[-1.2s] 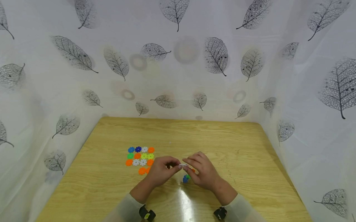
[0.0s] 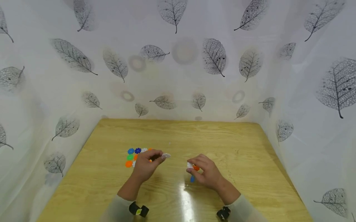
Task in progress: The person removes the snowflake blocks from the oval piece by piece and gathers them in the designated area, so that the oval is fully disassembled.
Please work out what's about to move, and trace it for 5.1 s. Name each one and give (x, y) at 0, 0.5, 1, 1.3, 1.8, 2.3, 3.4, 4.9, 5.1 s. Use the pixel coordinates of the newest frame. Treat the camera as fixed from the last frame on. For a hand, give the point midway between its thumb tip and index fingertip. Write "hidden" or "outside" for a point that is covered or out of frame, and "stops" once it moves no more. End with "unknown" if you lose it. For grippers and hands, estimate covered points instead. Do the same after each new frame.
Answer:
white snowflake block: (166, 155) (153, 156) (146, 160) (141, 163) (136, 170) (135, 172) hidden (135, 172) (135, 172)
white snowflake block: (190, 165) (193, 161) (194, 161) (193, 161) (193, 161) (192, 163) (188, 166) (178, 166) (176, 165)
orange snowflake block: (196, 168) (199, 164) (200, 164) (199, 164) (199, 164) (199, 166) (194, 169) (183, 168) (182, 168)
joined blue snowflake blocks: (192, 179) (194, 174) (196, 174) (195, 175) (195, 176) (195, 177) (191, 177) (185, 176) (183, 176)
left hand: (165, 158) (151, 158) (143, 160) (139, 163) (133, 170) (131, 172) (151, 165) (176, 169) (175, 169)

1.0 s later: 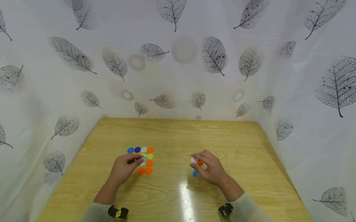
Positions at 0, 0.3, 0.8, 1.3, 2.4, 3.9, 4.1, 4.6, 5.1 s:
white snowflake block: (145, 159) (141, 162) (136, 169) (134, 171) hidden (135, 171) stops
white snowflake block: (194, 160) (193, 160) (192, 160) (192, 162) (187, 165) (177, 165) (176, 164) (174, 165) (156, 156)
orange snowflake block: (200, 163) (199, 163) (199, 163) (198, 165) (193, 168) (182, 167) (181, 167) (180, 167) (190, 161)
green snowflake block: hidden hidden hidden hidden hidden hidden (183, 172) (182, 171) (192, 165)
joined blue snowflake blocks: (195, 173) (194, 174) (194, 175) (194, 176) (190, 176) (185, 175) (182, 175) (181, 174) (189, 168)
left hand: (143, 159) (139, 162) (132, 169) (130, 171) (151, 164) (176, 168) (174, 168) (172, 168) (154, 159)
right hand: (190, 162) (189, 162) (189, 162) (189, 163) (184, 168) (180, 168) (180, 168) (180, 169) (191, 163)

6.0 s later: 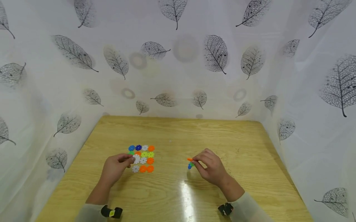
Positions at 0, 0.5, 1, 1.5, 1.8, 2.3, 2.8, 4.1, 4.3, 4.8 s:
white snowflake block: (136, 159) (130, 166) stops
orange snowflake block: (190, 159) (190, 160) (190, 161) (187, 162) (184, 164) (180, 165) (177, 165) (176, 161) stops
green snowflake block: (191, 164) (191, 165) (191, 165) (189, 166) (187, 168) (184, 169) (181, 169) (184, 166) (185, 165) (187, 165)
joined blue snowflake blocks: (190, 166) (190, 168) (189, 168) (187, 169) (186, 171) (182, 173) (180, 172) (181, 171) hidden hidden
left hand: (134, 158) (126, 166) (125, 169) (128, 166) (141, 165) (165, 165) (176, 168) (173, 162) stops
right hand: (191, 163) (192, 163) (191, 163) (188, 164) (185, 166) (182, 166) (179, 167) (178, 164) stops

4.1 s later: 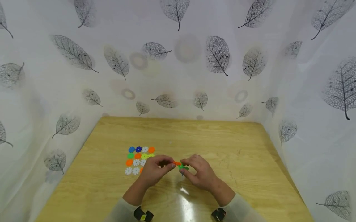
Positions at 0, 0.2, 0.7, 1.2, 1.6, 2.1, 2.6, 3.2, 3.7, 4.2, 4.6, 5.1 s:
orange snowflake block: (177, 163) (178, 162) (178, 162) (168, 156) (156, 155) (148, 167) (143, 177) stops
green snowflake block: (181, 166) (182, 166) (184, 165) (185, 165) (192, 163) (192, 164) (192, 164) (191, 164) (190, 166) (189, 166) (186, 166) (184, 167)
green snowflake block: (186, 168) (187, 168) (189, 167) (190, 168) (197, 166) (198, 166) (197, 167) (197, 168) (196, 169) (195, 168) (192, 168) hidden
left hand: (175, 165) (175, 165) (174, 164) (165, 160) (152, 159) (147, 169) (140, 177) (139, 177) (146, 169) (163, 166) (175, 168) (181, 171)
right hand: (180, 167) (179, 166) (179, 166) (181, 167) (188, 165) (189, 165) (188, 166) (188, 166) (186, 167) (185, 168) (182, 169) (181, 169)

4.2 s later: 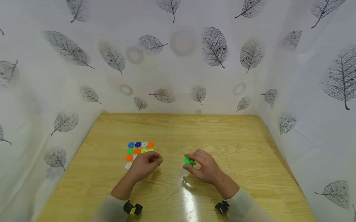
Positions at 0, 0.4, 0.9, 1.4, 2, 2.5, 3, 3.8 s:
green snowflake block: (187, 161) (184, 161) (182, 162) (181, 163) (176, 162) (164, 158) (162, 160) (150, 163)
green snowflake block: (192, 163) (190, 163) hidden hidden (182, 163) (186, 161) stops
left hand: (161, 162) (173, 163) (179, 166) (178, 167) (174, 165) (162, 161) (159, 163) (148, 163)

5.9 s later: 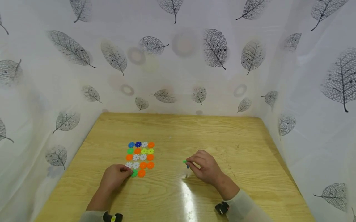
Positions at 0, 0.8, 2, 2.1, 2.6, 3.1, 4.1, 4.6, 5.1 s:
green snowflake block: (185, 162) (185, 162) (178, 165) (178, 165) (178, 165) (173, 163) (171, 164) (169, 165) (145, 157)
joined blue snowflake blocks: (188, 166) (187, 167) (182, 169) (182, 169) (179, 168) (176, 167) (175, 169) (174, 169) (180, 166)
left hand: (131, 173) (143, 166) (176, 165) (176, 166) (175, 166) (170, 164) (168, 165) (166, 166) (142, 159)
right hand: (185, 164) (184, 164) (180, 165) (179, 166) (177, 166) (176, 167) (173, 170) (172, 171) (178, 168)

